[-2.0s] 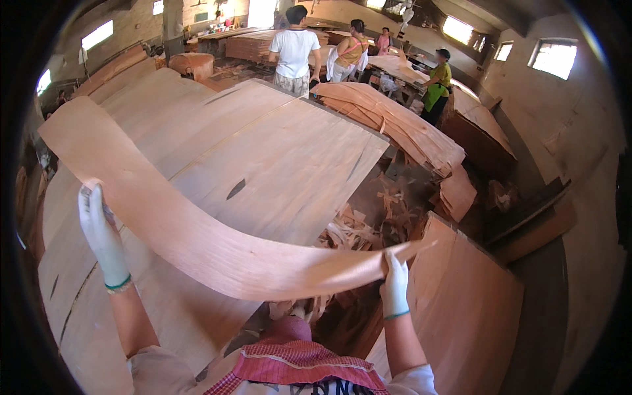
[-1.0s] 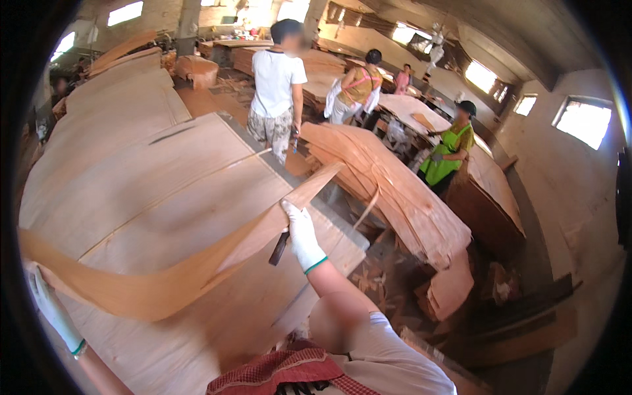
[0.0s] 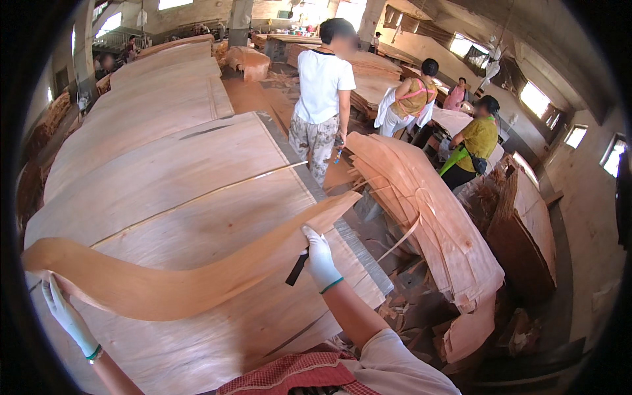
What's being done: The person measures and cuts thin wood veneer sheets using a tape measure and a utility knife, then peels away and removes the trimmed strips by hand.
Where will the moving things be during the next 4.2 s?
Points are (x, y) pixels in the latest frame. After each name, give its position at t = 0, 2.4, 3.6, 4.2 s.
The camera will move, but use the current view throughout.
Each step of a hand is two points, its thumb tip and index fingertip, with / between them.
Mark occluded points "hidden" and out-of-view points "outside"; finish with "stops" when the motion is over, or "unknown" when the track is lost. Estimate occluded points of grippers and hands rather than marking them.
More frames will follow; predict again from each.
long wood veneer strip: (188, 293) (229, 278) (242, 285) (239, 288)
black utility knife: (298, 268) (308, 286) (313, 308) (313, 308)
left hand: (51, 284)/(48, 272) (116, 323)/(113, 321) (136, 339)/(139, 337) (140, 340)/(143, 338)
right hand: (306, 226)/(306, 228) (313, 249)/(312, 254) (311, 278)/(313, 280) (311, 278)/(315, 278)

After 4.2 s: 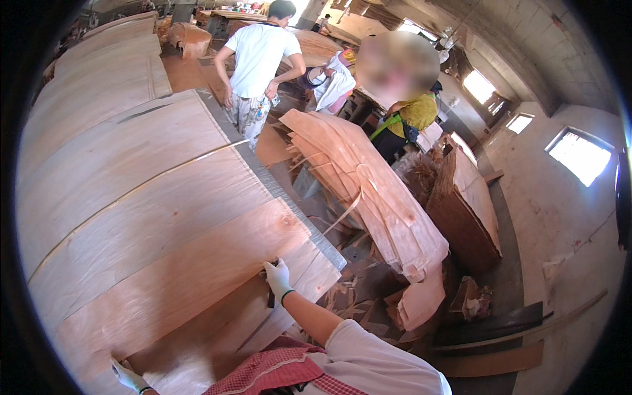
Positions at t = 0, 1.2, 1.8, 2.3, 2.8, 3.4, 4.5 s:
long wood veneer strip: (193, 281) (187, 276) (181, 293) (169, 223) (145, 213) (161, 240) (161, 249)
black utility knife: (272, 292) (273, 291) (270, 277) (241, 182) (244, 181) (285, 210) (248, 281)
left hand: (110, 359)/(112, 356) (110, 356)/(110, 354) (90, 348)/(90, 346) unknown
right hand: (265, 261)/(268, 261) (267, 260)/(269, 259) (262, 245)/(262, 247) (232, 143)/(235, 145) (241, 137)/(242, 138) (271, 187)/(270, 188) (230, 250)/(235, 258)

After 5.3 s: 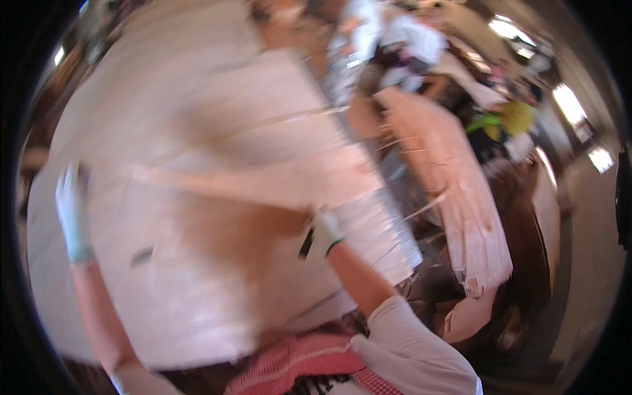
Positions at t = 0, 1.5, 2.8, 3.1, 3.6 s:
long wood veneer strip: (262, 185) (189, 213) (189, 213) (182, 207) (228, 182)
black utility knife: (308, 240) hidden (207, 232) (203, 228) (177, 213)
left hand: (74, 159)/(79, 158) (126, 244)/(120, 233) (141, 251)/(134, 245) (141, 259)/(134, 246) (113, 237)/(116, 230)
right hand: (315, 201)/(313, 212) (127, 246)/(134, 243) (211, 239)/(208, 226) (209, 227)/(205, 221) (187, 215)/(186, 210)

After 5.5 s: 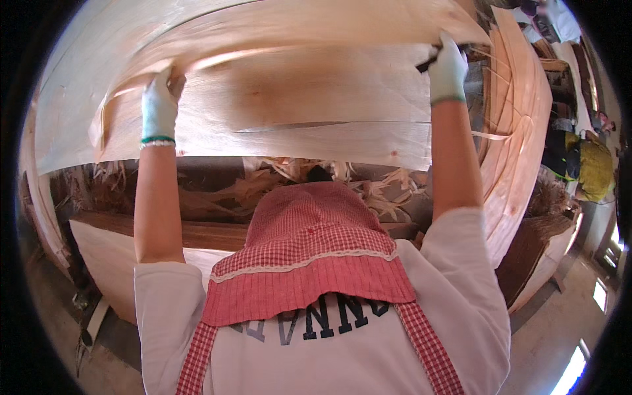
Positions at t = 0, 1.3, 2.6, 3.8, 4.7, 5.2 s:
long wood veneer strip: (301, 30) (264, 91) (264, 91) (278, 83) outside (494, 10)
black utility knife: (431, 62) (338, 122) (276, 98) (601, 98) (557, 173) (551, 144)
left hand: (168, 69)/(175, 65) (218, 121)/(212, 112) (226, 125)/(194, 114) (224, 127)/(223, 113) (74, 119)/(73, 112) unknown
right hand: (447, 33)/(445, 39) (342, 129)/(348, 122) (290, 102)/(295, 98) unknown

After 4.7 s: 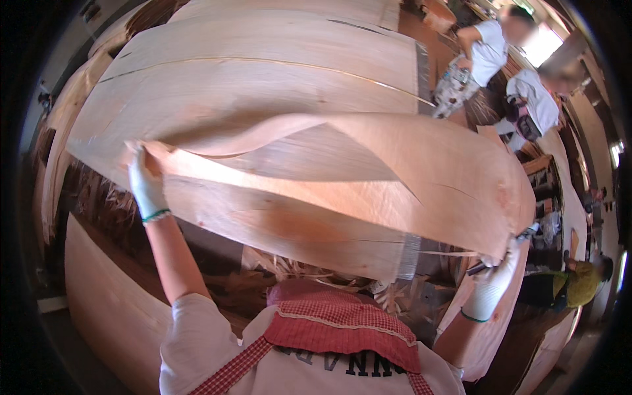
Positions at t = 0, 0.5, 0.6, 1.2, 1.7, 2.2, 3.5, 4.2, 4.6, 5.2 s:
long wood veneer strip: (341, 133) (417, 130) (422, 107) (360, 32) (349, 57) (363, 55) (369, 56) stops
black utility knife: (502, 253) (515, 236) (511, 227) (494, 129) (445, 117) (412, 133) (483, 99) (474, 106) (467, 111) (459, 121)
thin white tape strip: hidden hidden hidden hidden hidden hidden (482, 95) (473, 120) (474, 107) (462, 130)
left hand: (140, 147)/(141, 141) outside outside outside (311, 54)/(310, 70) (368, 61)/(365, 75) (487, 98)/(482, 95) (458, 120)/(457, 120) (469, 110)/(469, 108) (453, 121)/(453, 121)
right hand: (511, 239)/(509, 231) (518, 223)/(516, 223) (513, 214)/(511, 215) (495, 111)/(495, 115) (443, 103)/(441, 108) (412, 132)/(411, 130) (484, 99)/(480, 101) (477, 110)/(474, 108) (470, 115)/(467, 112) (460, 123)/(457, 120)

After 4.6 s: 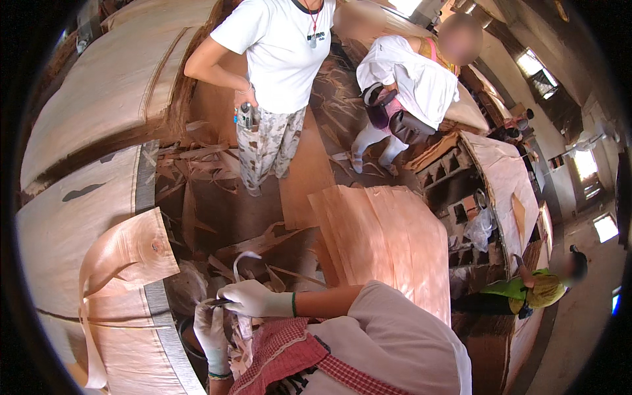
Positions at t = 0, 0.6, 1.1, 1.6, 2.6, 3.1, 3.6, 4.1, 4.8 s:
black utility knife: (221, 301) (222, 313) (222, 317) (231, 316) (235, 312) (246, 306) (243, 223) hidden hidden
thin white tape strip: (237, 272) (231, 328) (231, 334) (234, 332) (237, 328) (232, 315) (213, 282) (208, 326) (208, 332)
left hand: (218, 308)/(217, 305) (212, 322)/(212, 322) (217, 325)/(216, 324) (218, 323)/(217, 323) (228, 318)/(229, 317) (221, 320)/(222, 320) (199, 323)/(199, 322) (210, 336)/(208, 338) (230, 376)/(225, 376)
right hand: (227, 308)/(223, 299) (224, 319)/(220, 310) (222, 323)/(220, 315) (232, 321)/(234, 313) (236, 318)/(233, 311) (245, 314)/(252, 307) (234, 230)/(241, 227) (207, 331)/(209, 329) (224, 339)/(226, 336)

